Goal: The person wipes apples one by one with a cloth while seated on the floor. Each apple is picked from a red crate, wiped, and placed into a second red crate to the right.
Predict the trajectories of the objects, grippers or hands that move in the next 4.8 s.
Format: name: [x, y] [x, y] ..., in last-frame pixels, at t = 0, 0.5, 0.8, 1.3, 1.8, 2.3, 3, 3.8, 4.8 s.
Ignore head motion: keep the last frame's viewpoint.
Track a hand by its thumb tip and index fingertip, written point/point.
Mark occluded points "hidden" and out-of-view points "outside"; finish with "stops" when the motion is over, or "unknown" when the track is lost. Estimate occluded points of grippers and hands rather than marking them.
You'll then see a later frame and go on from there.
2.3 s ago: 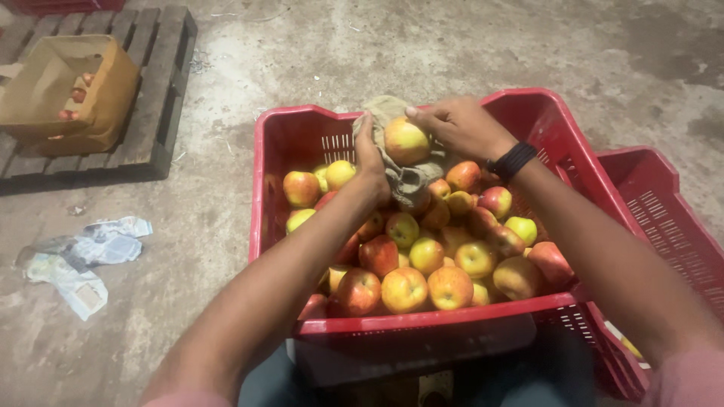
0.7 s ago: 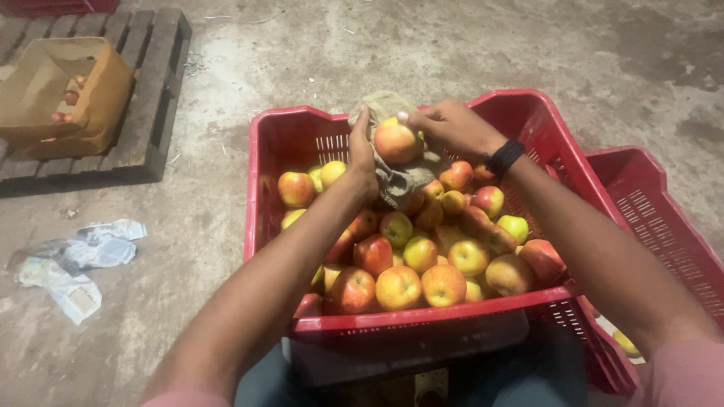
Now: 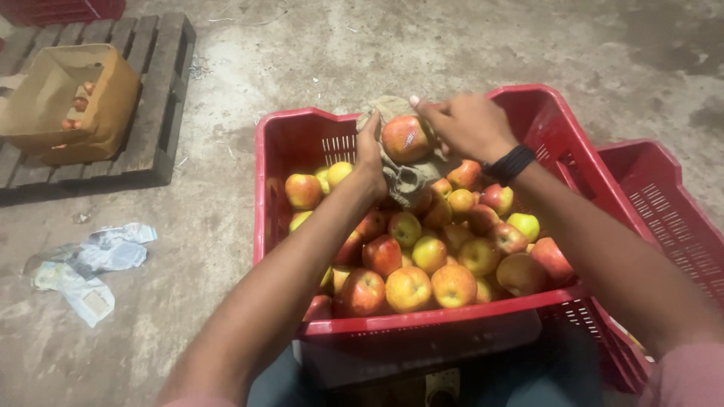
large red-yellow apple: [406, 138] [407, 131] [399, 117] [407, 121] [415, 115] [418, 111] [409, 130] [413, 140] [416, 142]
left hand: [376, 110]/[423, 120] [382, 113]/[425, 126] [369, 109]/[411, 111] [374, 108]/[413, 110] [385, 111]/[422, 112] [385, 110]/[423, 114] [380, 111]/[422, 118] [382, 110]/[422, 119] [382, 105]/[427, 121]
right hand: [421, 111]/[439, 142] [403, 156]/[412, 101] [392, 147]/[413, 84] [407, 149]/[395, 99] [410, 144]/[399, 91] [409, 137]/[408, 82] [413, 158]/[389, 111] [421, 166]/[397, 120] [423, 162]/[400, 119]

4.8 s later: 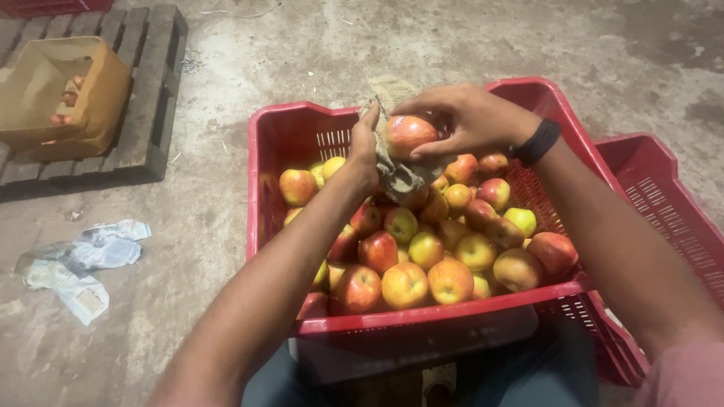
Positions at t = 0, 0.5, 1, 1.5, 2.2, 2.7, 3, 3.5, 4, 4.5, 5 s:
beige wiping cloth: [405, 173] [408, 178] [404, 173] [401, 169] [401, 166] [398, 164] [394, 163] [399, 173] [400, 170] [403, 170] [396, 171]
large red-yellow apple: [411, 137] [409, 137] [405, 137] [400, 126] [399, 123] [394, 120] [390, 122] [399, 133] [406, 131] [407, 128] [400, 129]
left hand: [375, 99]/[422, 115] [379, 106]/[423, 119] [371, 102]/[420, 114] [373, 95]/[419, 109] [368, 95]/[418, 104] [365, 97]/[412, 101] [361, 101]/[403, 104] [370, 103]/[413, 109] [369, 100]/[420, 116] [373, 99]/[418, 109] [369, 96]/[414, 104]
right hand: [417, 156]/[394, 113] [417, 160]/[392, 119] [421, 151]/[401, 115] [411, 147]/[393, 100] [411, 150]/[397, 100] [407, 146]/[389, 92] [409, 149]/[394, 90] [420, 167]/[393, 108] [421, 153]/[394, 108] [421, 153]/[389, 104] [406, 145]/[388, 94]

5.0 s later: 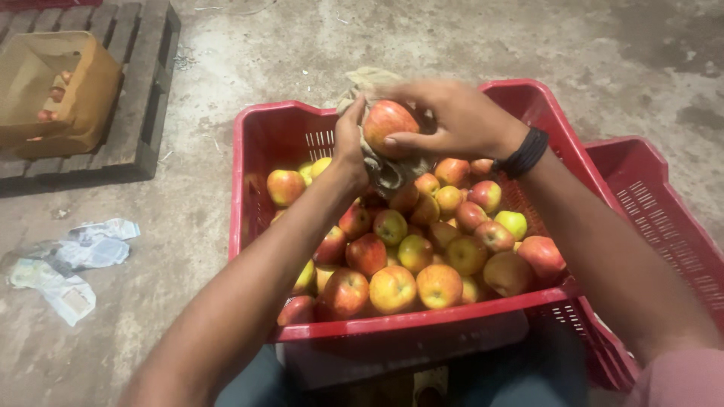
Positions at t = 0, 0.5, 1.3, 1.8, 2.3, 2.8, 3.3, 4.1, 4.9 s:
beige wiping cloth: [387, 171] [392, 173] [395, 130] [396, 123] [395, 115] [380, 100] [383, 119] [393, 174] [393, 179]
large red-yellow apple: [390, 128] [394, 133] [434, 87] hidden hidden hidden hidden hidden hidden
small red-yellow apple: hidden hidden hidden hidden hidden hidden [460, 78] [386, 138] [389, 147]
left hand: [361, 94]/[406, 103] [362, 94]/[414, 109] [365, 88]/[402, 89] [364, 88]/[399, 87] [361, 82]/[397, 80] [332, 74]/[360, 62] [349, 85]/[380, 85] [355, 114]/[400, 124] [357, 104]/[404, 117]
right hand: [395, 144]/[378, 92] [407, 149]/[380, 106] [443, 118]/[432, 53] [607, 114]/[640, 98] [623, 87]/[624, 82] [389, 205]/[380, 183] [441, 97]/[454, 73] [400, 154]/[377, 119] [383, 126]/[393, 123]

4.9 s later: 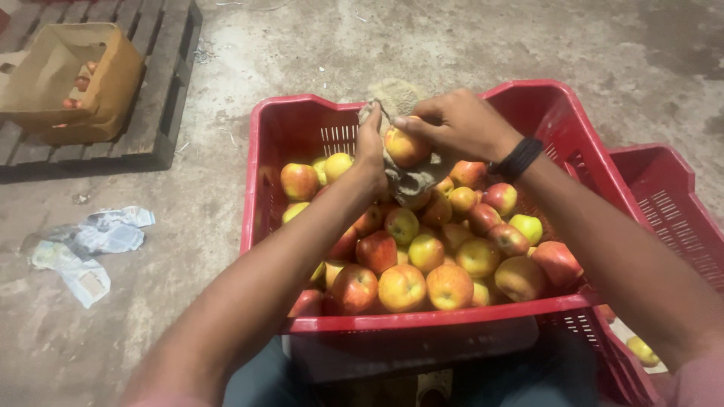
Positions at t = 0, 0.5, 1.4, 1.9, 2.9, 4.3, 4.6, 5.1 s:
beige wiping cloth: [409, 177] [423, 183] [422, 176] [422, 174] [399, 161] [411, 179] stops
small red-yellow apple: [407, 145] [418, 151] [411, 140] [414, 140] [396, 126] [405, 146] stops
left hand: [376, 101]/[422, 115] [378, 99]/[422, 106] [384, 104]/[428, 124] [384, 108]/[428, 120] [358, 99]/[406, 108] [378, 105]/[418, 116] [372, 103]/[421, 120] [370, 106]/[414, 120]
right hand: [403, 124]/[413, 121] [409, 144]/[411, 128] [411, 154]/[404, 123] [418, 143]/[416, 120] [410, 151]/[399, 107] [402, 122]/[419, 136] [413, 156]/[402, 121] [405, 157]/[389, 129]

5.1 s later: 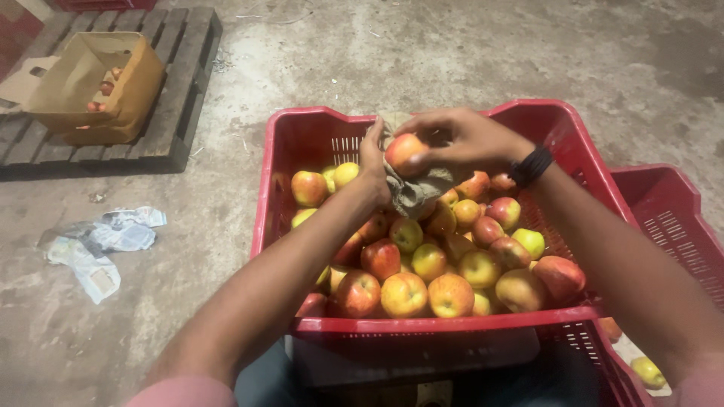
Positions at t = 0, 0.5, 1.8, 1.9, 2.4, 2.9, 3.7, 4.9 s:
beige wiping cloth: [414, 187] [410, 176] [407, 170] [407, 163] [415, 164] [416, 171] [415, 170] [421, 176]
small red-yellow apple: [407, 154] [409, 138] [408, 141] [406, 128] [414, 132] [416, 141] [418, 135] [419, 145]
left hand: [379, 116]/[421, 130] [376, 111]/[418, 123] [368, 103]/[414, 109] [366, 102]/[412, 105] [372, 101]/[417, 108] [369, 105]/[418, 115] [364, 107]/[406, 107] [382, 112]/[431, 124]
right hand: [412, 166]/[396, 138] [416, 149]/[409, 117] [415, 137]/[408, 117] [420, 146]/[410, 103] [424, 121]/[426, 108] [417, 135]/[413, 124] [425, 158]/[422, 118] [418, 138]/[435, 142]

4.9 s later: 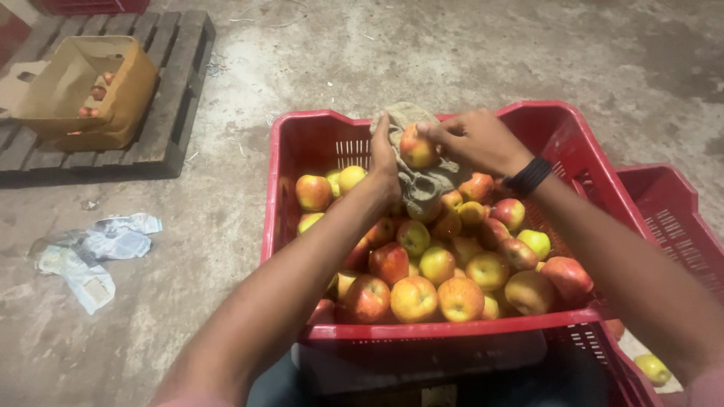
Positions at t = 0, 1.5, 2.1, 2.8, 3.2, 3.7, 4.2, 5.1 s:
small red-yellow apple: [420, 146] [421, 138] [422, 137] [430, 154] [427, 139] [438, 127] [437, 127] [435, 146]
left hand: [383, 112]/[431, 125] [382, 109]/[426, 114] [389, 115]/[433, 122] [397, 119]/[444, 136] [394, 116]/[440, 124] [399, 119]/[444, 127] [394, 122]/[437, 126] [397, 121]/[433, 135]
right hand: [420, 138]/[437, 143] [425, 126]/[427, 130] [420, 146]/[424, 109] [434, 169]/[422, 135] [414, 160]/[427, 106] [424, 151]/[436, 103] [424, 150]/[431, 110] [438, 166]/[423, 124]

